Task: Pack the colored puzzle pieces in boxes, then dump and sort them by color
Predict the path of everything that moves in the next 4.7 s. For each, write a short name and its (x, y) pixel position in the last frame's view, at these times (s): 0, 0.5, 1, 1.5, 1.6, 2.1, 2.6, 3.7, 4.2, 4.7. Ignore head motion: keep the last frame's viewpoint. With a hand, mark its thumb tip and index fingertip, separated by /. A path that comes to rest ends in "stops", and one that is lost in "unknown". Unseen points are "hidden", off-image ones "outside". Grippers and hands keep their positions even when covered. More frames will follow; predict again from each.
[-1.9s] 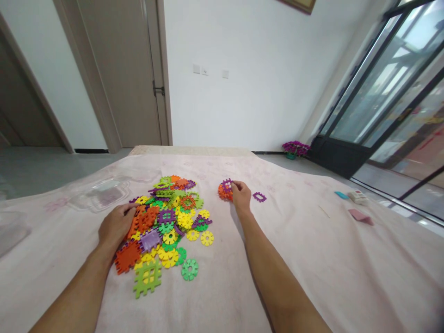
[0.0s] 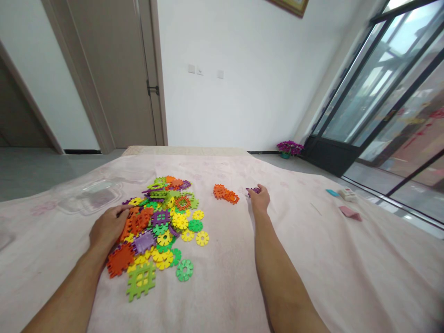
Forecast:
purple puzzle piece: hidden hidden (169, 232) (174, 212) (179, 204) (232, 188) (248, 192) (247, 194) hidden hidden
purple window puzzle piece: (161, 217) (161, 217) (161, 217) (161, 217) (161, 217) (161, 217) (161, 217) (163, 216) (219, 200) (249, 191)
right hand: (250, 190)/(257, 185) (214, 191)/(211, 188) (171, 239)/(171, 230) (187, 210)/(185, 210) (188, 206)/(187, 206) (233, 187)/(233, 190) (251, 188)/(250, 184) (173, 221)/(174, 225) unknown

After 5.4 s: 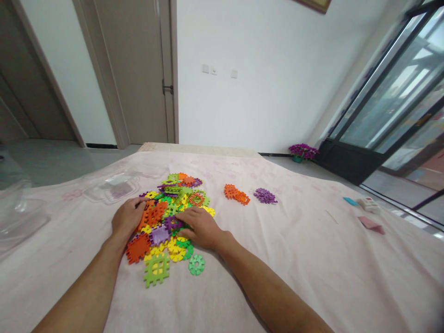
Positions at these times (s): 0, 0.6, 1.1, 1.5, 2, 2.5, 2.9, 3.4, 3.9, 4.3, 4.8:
purple window puzzle piece: (173, 223) (220, 188) (262, 193) (266, 190) (267, 191) hidden hidden hidden hidden hidden hidden
bunch of orange puzzle pieces: (237, 194) (237, 194) (237, 194) (237, 194) (237, 194) (237, 194) (237, 194) (232, 189) (233, 184) stops
yellow gear piece: hidden hidden hidden (207, 212) (207, 212) (206, 211) (206, 209) (208, 209) (208, 209) (212, 206) (236, 194)
right hand: (175, 236)/(174, 219) (222, 190)/(220, 198) (261, 187)/(261, 191) (257, 190)/(258, 189) (223, 197)/(222, 198) (210, 217)/(211, 210) (212, 210)/(213, 208) (227, 195)/(235, 185) (221, 191)/(220, 192) (216, 205)/(217, 207) (234, 197)/(232, 194)

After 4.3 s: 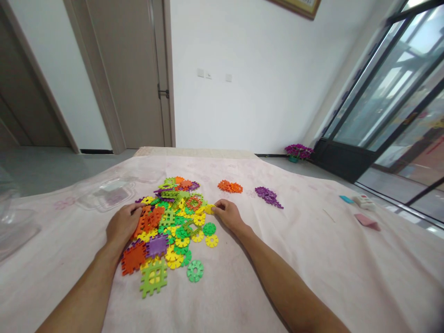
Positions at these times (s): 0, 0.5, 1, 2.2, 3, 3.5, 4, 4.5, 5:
yellow gear piece: (210, 209) (234, 196) (236, 198) hidden hidden hidden hidden hidden hidden
yellow gear piece: (199, 218) (199, 218) (198, 216) (238, 200) (238, 200) hidden hidden hidden hidden
yellow gear piece: hidden (197, 221) (197, 221) (197, 221) (198, 220) (227, 198) (236, 200) stops
green gear piece: (209, 228) (209, 228) (209, 228) (209, 228) (209, 228) (209, 228) (207, 228) (205, 216) (221, 214)
right hand: (214, 208)/(215, 210) (232, 200)/(230, 196) (202, 220)/(195, 217) (204, 215)/(205, 213) (197, 220)/(201, 216) (227, 198)/(229, 197) (210, 229)/(210, 222) (208, 227)/(208, 219) (211, 222)/(212, 218)

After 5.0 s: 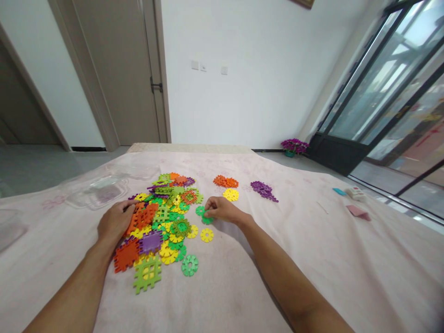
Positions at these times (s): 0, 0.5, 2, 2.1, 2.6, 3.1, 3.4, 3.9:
green gear piece: (207, 218) hidden (220, 214) stops
yellow gear piece: (192, 231) (192, 231) (193, 229) (196, 228) (204, 233) (232, 194) stops
yellow gear piece: (207, 235) (207, 235) (207, 235) (207, 235) (206, 236) (230, 195) hidden hidden
right hand: (206, 217)/(207, 213) (205, 209)/(207, 205) (193, 235)/(193, 225) (197, 231)/(195, 224) (210, 237)/(207, 227) (237, 193)/(236, 189) (210, 202)/(207, 199) (186, 229)/(184, 227)

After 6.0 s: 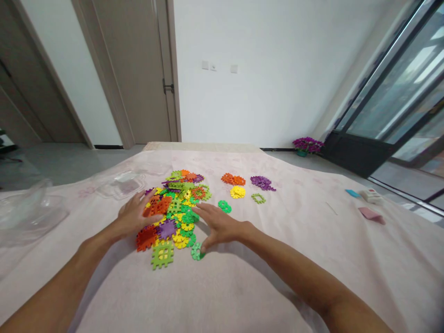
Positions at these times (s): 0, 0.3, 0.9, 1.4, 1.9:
pile of colorful puzzle pieces: (173, 216) (174, 204) stops
left hand: (162, 227)/(158, 200) (177, 241)/(174, 213) (153, 199)/(156, 193) (145, 200)/(147, 197) (147, 198)/(149, 196)
right hand: (200, 253)/(192, 210) (188, 233)/(186, 211) (200, 207)/(195, 201) (225, 196)/(222, 194) (201, 219)/(199, 214)

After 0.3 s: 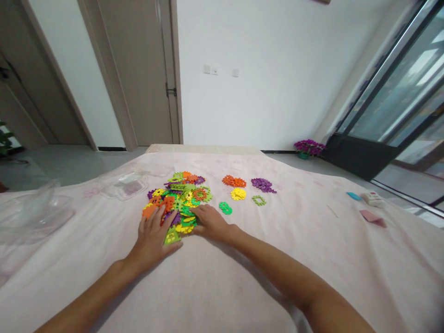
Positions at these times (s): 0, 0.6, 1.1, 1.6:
left hand: (179, 242)/(177, 214) (156, 200)/(160, 195) (149, 201)/(151, 198) (150, 199)/(153, 197)
right hand: (190, 233)/(188, 212) (202, 208)/(197, 203) (226, 198)/(223, 195) (202, 221)/(201, 215)

